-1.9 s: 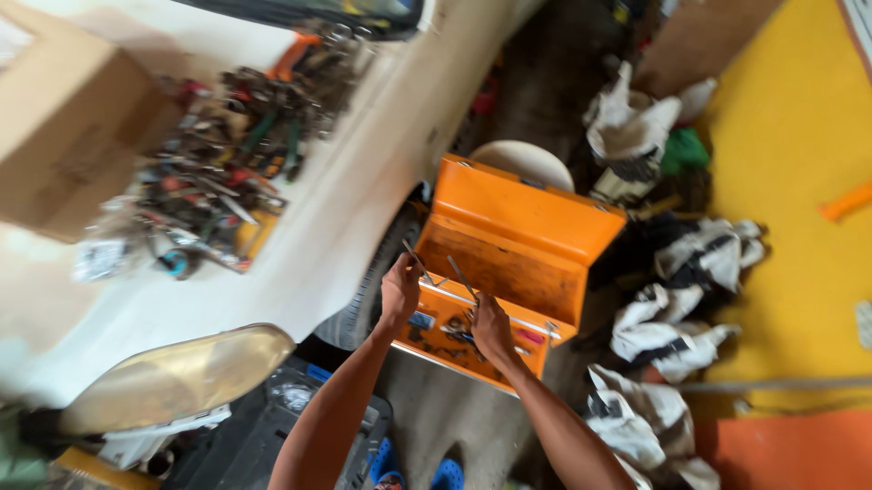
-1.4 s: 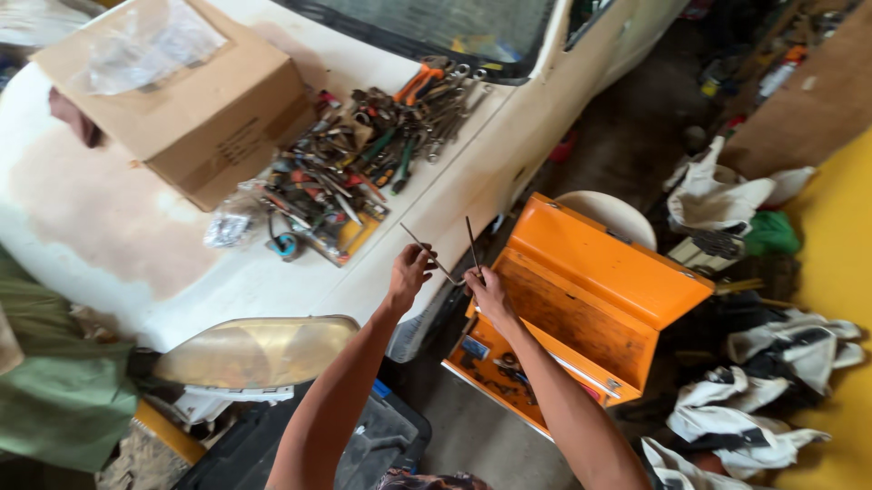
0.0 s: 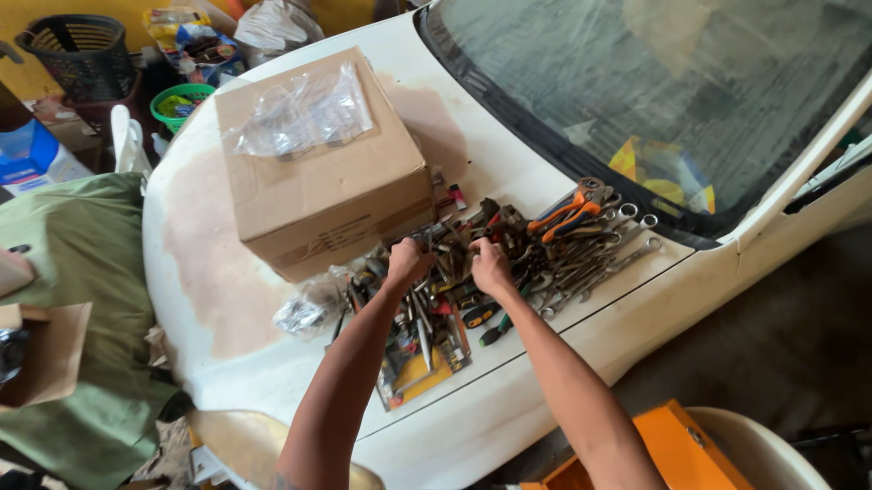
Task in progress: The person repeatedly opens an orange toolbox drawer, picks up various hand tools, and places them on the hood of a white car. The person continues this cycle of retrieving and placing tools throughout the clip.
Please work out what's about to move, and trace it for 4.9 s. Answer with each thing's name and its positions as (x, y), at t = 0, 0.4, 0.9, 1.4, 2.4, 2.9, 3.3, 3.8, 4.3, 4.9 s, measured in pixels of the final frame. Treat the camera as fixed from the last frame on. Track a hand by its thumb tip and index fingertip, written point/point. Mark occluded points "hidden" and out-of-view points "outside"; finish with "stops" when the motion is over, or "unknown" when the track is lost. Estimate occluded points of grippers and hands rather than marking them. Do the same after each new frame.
small blue case: outside outside outside outside outside outside outside outside outside (553, 480)
left hand: (436, 256)/(427, 254) (444, 248)/(432, 247) (434, 246)/(430, 242) (463, 297)/(466, 278) outside outside outside outside (515, 474)/(519, 471) (526, 471)/(536, 467)
right hand: (477, 256)/(475, 243) (467, 253)/(464, 241) (475, 265)/(479, 245) (476, 308)/(466, 287) outside outside outside outside (550, 466)/(545, 451) outside/(577, 480)

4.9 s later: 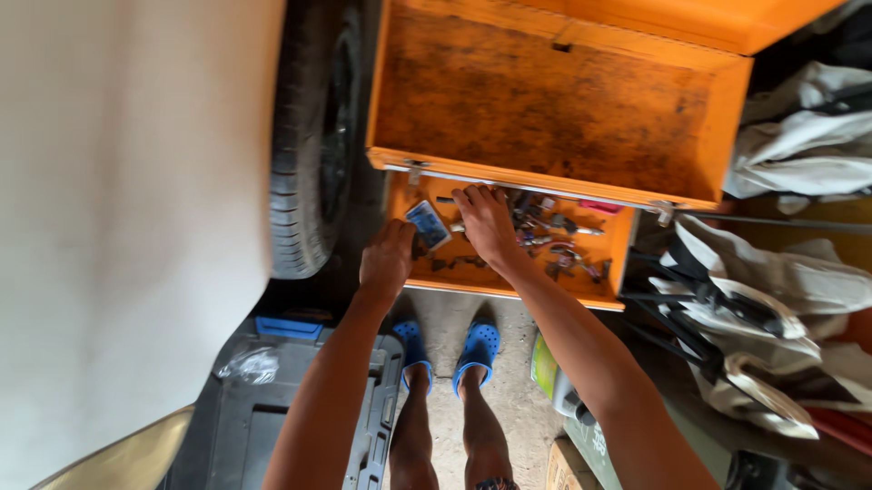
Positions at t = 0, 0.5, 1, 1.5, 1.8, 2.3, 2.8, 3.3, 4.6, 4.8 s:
small blue case: (428, 223) (448, 262) (503, 252) (512, 269) (521, 301) (651, 381) hidden hidden hidden hidden
red-handled screwdriver: (599, 207) (599, 207) (598, 217) (608, 250) (616, 278) (639, 353) (514, 410) outside outside outside
short dark metal tool bit: hidden hidden hidden hidden hidden (654, 298) (577, 299) (171, 345) outside outside
left hand: (407, 243)/(412, 228) (413, 255)/(423, 232) (478, 255)/(469, 247) (489, 265)/(479, 254) (495, 287)/(489, 285) (550, 304)/(539, 276) (524, 423)/(496, 348) outside/(43, 405) outside outside
right hand: (471, 209)/(458, 193) (560, 245)/(561, 233) (575, 226)/(569, 211) (570, 241)/(571, 232) (590, 270)/(593, 259) (625, 307)/(606, 293) (518, 337)/(494, 302) (115, 415)/(169, 346) outside outside

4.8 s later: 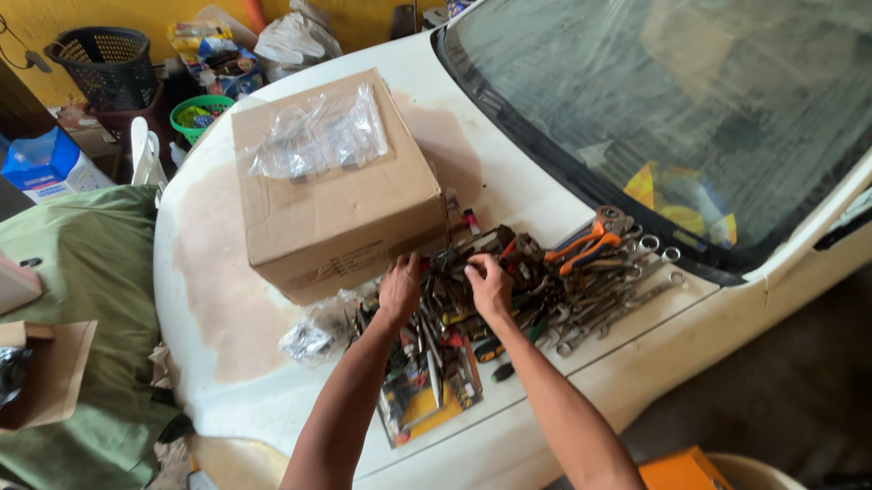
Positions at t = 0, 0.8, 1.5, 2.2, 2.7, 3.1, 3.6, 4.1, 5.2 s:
red-handled screwdriver: (422, 261) (409, 263) (394, 265) (394, 265) hidden hidden hidden hidden hidden
left hand: (413, 272)/(416, 259) (415, 289)/(427, 270) (459, 448)/(478, 406) outside outside outside outside outside outside
right hand: (468, 266)/(473, 258) (486, 292)/(486, 276) (478, 429)/(482, 385) outside outside outside outside outside outside

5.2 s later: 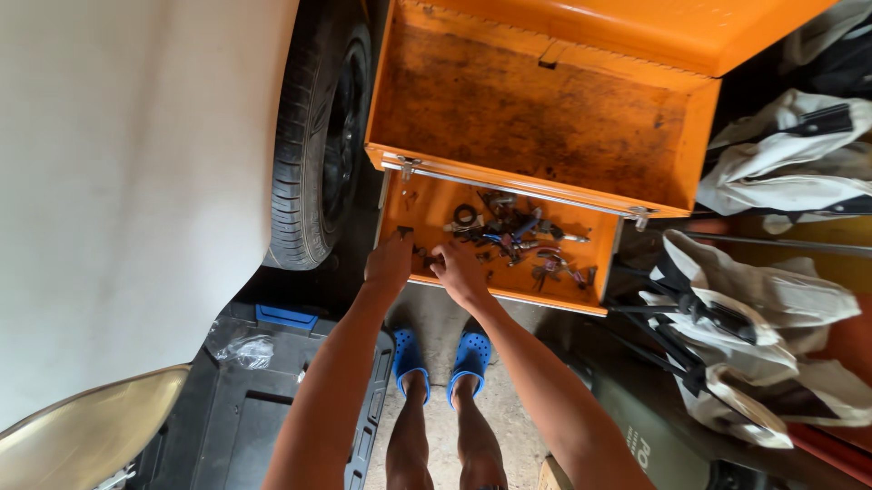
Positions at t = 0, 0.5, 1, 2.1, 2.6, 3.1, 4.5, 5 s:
flat black rectangular piece: (405, 234) hidden hidden (401, 235) (415, 243) (453, 252) hidden hidden
handful of small metal bits: (570, 274) (570, 274) (570, 274) (570, 274) (570, 274) (570, 274) (528, 277) (528, 263)
left hand: (405, 254)/(407, 238) (413, 243)/(411, 231) (395, 221)/(406, 223) (377, 216)/(385, 224) (415, 228)/(407, 224) (456, 235)/(459, 239) (520, 259)/(525, 265) (519, 234)/(528, 244)
right hand: (432, 265)/(436, 254) (432, 262)/(430, 246) (430, 254)/(427, 239) (406, 248)/(403, 219) (416, 238)/(422, 229) (529, 246)/(529, 242) (555, 277)/(555, 271) (554, 251)/(555, 239)

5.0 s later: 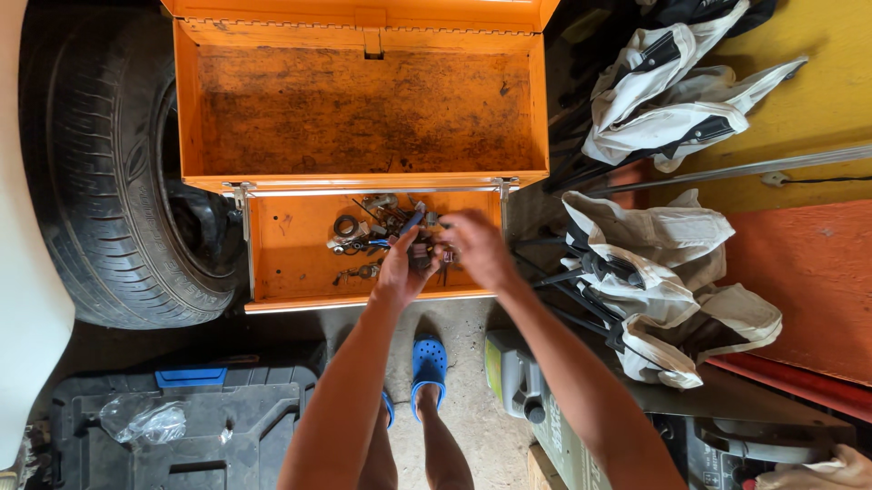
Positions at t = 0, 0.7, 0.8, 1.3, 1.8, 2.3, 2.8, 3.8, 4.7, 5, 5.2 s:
handful of small metal bits: (421, 256) (413, 266) (413, 269) (411, 258) (404, 262) (399, 263) (360, 256) hidden outside hidden outside
bunch of small dark hex keys: (443, 266) (443, 266) (443, 266) (443, 266) (443, 266) (442, 263) (408, 246) hidden outside hidden outside
left hand: (415, 227)/(427, 235) (401, 238)/(413, 252) (402, 241)/(415, 253) (400, 234)/(414, 241) (396, 235)/(403, 251) (385, 239)/(402, 251) (345, 214)/(366, 230) outside outside outside outside
right hand: (447, 237)/(445, 225) (484, 268)/(474, 262) (479, 269)/(472, 263) (428, 239)/(426, 232) (461, 261)/(458, 250) (448, 259)/(452, 249) (415, 243)/(415, 220) unknown

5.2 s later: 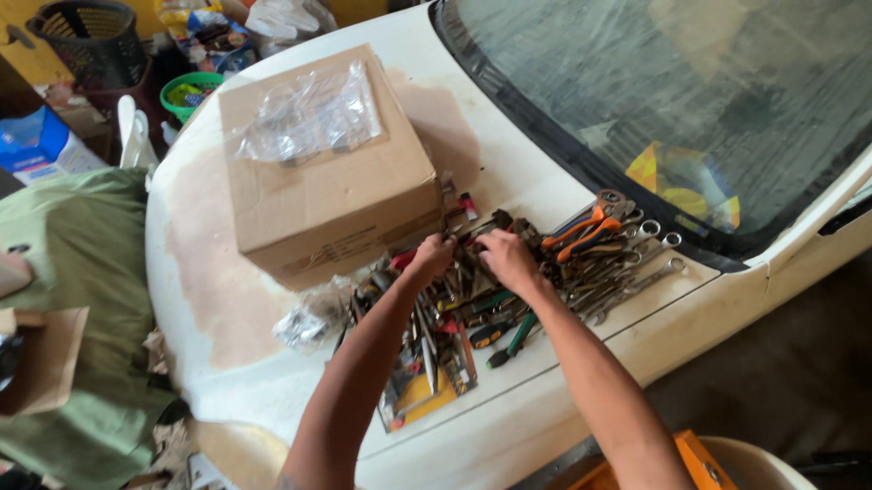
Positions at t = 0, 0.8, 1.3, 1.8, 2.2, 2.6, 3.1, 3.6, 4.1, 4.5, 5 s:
handful of small metal bits: (448, 248) (466, 244) hidden hidden hidden hidden hidden hidden hidden hidden hidden
left hand: (455, 236)/(449, 245) (469, 236)/(468, 216) (458, 221)/(455, 237) (435, 228)/(446, 228) (470, 334)/(477, 301) (485, 395)/(500, 356) outside outside outside outside outside
right hand: (481, 255)/(479, 240) (481, 256)/(481, 261) (480, 259)/(480, 256) (481, 270)/(476, 257) (488, 310)/(483, 281) (501, 391)/(494, 355) outside outside outside outside outside

